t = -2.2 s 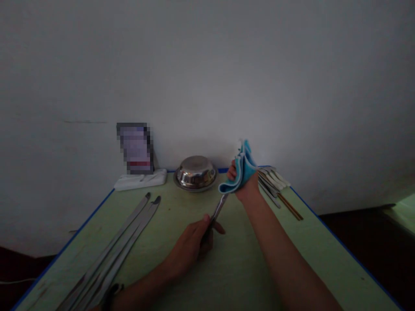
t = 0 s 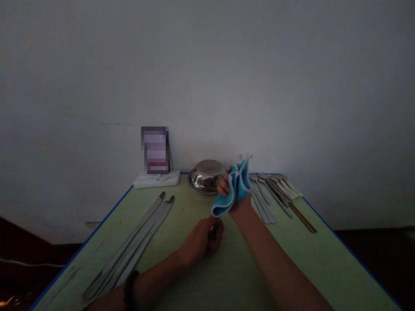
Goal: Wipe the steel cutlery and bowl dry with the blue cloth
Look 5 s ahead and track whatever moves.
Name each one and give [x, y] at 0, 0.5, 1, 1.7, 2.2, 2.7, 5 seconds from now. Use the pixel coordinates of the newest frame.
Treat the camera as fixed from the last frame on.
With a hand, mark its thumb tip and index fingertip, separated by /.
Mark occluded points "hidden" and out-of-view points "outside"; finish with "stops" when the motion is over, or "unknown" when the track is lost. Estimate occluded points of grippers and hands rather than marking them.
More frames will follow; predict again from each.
blue cloth: [235, 187] [256, 181] [215, 185] [232, 167] [228, 164] [230, 165] [257, 172]
steel table knife: [226, 200] [230, 209] [221, 195] [225, 193] [225, 192] [225, 193] [240, 198]
left hand: [218, 213]/[219, 237] [224, 213]/[224, 232] [221, 212]/[220, 225] [220, 211]/[223, 220] [221, 212]/[223, 220] [219, 211]/[222, 219] [228, 227]/[230, 242]
right hand: [246, 164]/[235, 170] [257, 158]/[247, 164] [230, 169]/[224, 171] [241, 161]/[239, 155] [239, 161]/[237, 159] [241, 163]/[240, 161] [262, 157]/[257, 164]

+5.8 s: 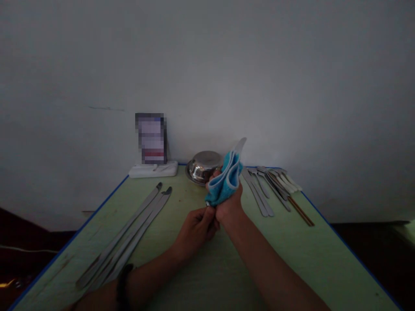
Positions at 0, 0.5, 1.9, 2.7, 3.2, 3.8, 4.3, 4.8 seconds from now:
blue cloth: [225, 181] [221, 180] [252, 159] [237, 166] [262, 195] [268, 194] [234, 202] [268, 191]
steel table knife: [222, 181] [219, 184] [243, 193] [235, 197] [251, 217] [255, 216] [239, 202] [250, 210]
left hand: [217, 204]/[214, 229] [213, 203]/[211, 225] [230, 232]/[225, 249] [227, 227]/[227, 243] [237, 246]/[234, 245] [241, 251]/[234, 252] [231, 234]/[226, 245] [234, 230]/[228, 241]
right hand: [232, 165]/[225, 171] [224, 163]/[222, 175] [263, 143]/[254, 153] [247, 151]/[246, 167] [268, 181]/[266, 187] [268, 184]/[270, 187] [251, 186]/[242, 187] [276, 180]/[268, 186]

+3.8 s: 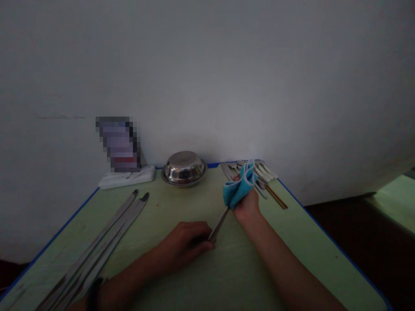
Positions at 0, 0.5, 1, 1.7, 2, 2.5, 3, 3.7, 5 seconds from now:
blue cloth: [239, 186] [207, 199] [240, 183] [240, 178] [222, 183] [232, 180] [224, 186] [226, 185] [222, 188]
steel table knife: [228, 209] [212, 198] [223, 204] [225, 206] [214, 209] [221, 206] [216, 210] [218, 209] [215, 212]
left hand: [214, 244]/[208, 247] [205, 230]/[200, 241] [207, 226]/[203, 237] [206, 233]/[201, 247] [205, 229]/[202, 243] [206, 231]/[202, 244] [210, 226]/[200, 243] [210, 227]/[200, 244] [210, 229]/[200, 245]
right hand: [239, 176]/[241, 179] [222, 181]/[215, 183] [247, 172]/[240, 178] [256, 172]/[244, 166] [231, 178]/[229, 176] [237, 174]/[240, 170] [239, 174]/[232, 174] [242, 173]/[233, 173] [237, 176]/[228, 175]

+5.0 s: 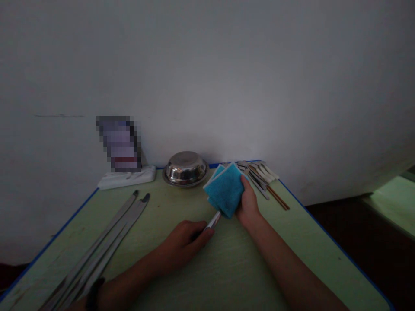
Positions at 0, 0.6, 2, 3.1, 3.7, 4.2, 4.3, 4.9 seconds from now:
right hand: [240, 177]/[230, 176] [239, 177]/[230, 177] [245, 172]/[237, 176] [249, 172]/[236, 173] [243, 174]/[233, 176] [252, 175]/[237, 173] [252, 174]/[238, 174] [247, 172]/[239, 177]

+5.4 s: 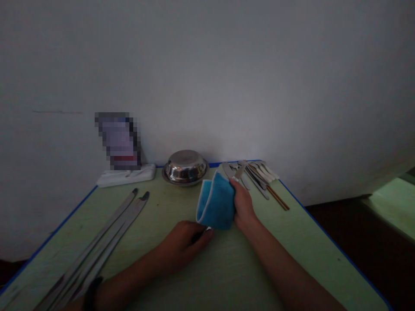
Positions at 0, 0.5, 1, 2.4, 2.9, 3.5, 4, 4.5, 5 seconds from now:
blue cloth: [217, 201] [218, 201] [218, 201] [216, 202] [214, 203] [222, 193] [207, 203] stops
left hand: [214, 233]/[204, 250] [214, 234]/[205, 250] [214, 234]/[204, 250] [214, 235]/[206, 250] [214, 234]/[205, 248] [214, 239]/[203, 251] [213, 237]/[211, 246] [213, 239]/[216, 235] [214, 238]/[214, 237]
right hand: [232, 179]/[228, 185] [239, 179]/[231, 181] [237, 179]/[228, 181] [231, 179]/[228, 186] [226, 180]/[220, 184] [241, 178]/[232, 184] [227, 183]/[220, 196] [219, 185]/[213, 188] [218, 186]/[213, 190]

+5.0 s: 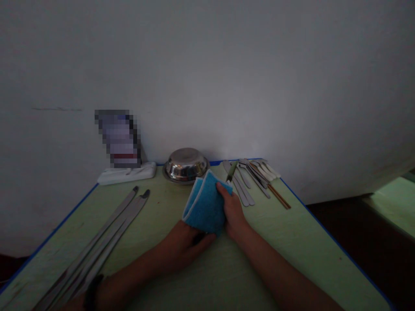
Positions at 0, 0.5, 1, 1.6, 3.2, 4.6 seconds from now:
blue cloth: [206, 203] [205, 203] [206, 203] [206, 204] [224, 198] [256, 189]
steel table knife: [215, 212] [215, 212] [215, 212] [215, 212] [219, 211] [231, 205]
left hand: [214, 237]/[215, 236] [214, 237]/[215, 237] [214, 237]/[216, 235] [215, 237]/[216, 233] [213, 229]/[210, 240] [214, 232]/[220, 215]
right hand: [219, 184]/[213, 188] [221, 183]/[214, 191] [221, 183]/[213, 190] [221, 183]/[213, 190] [228, 181]/[228, 187] [263, 167]/[251, 177]

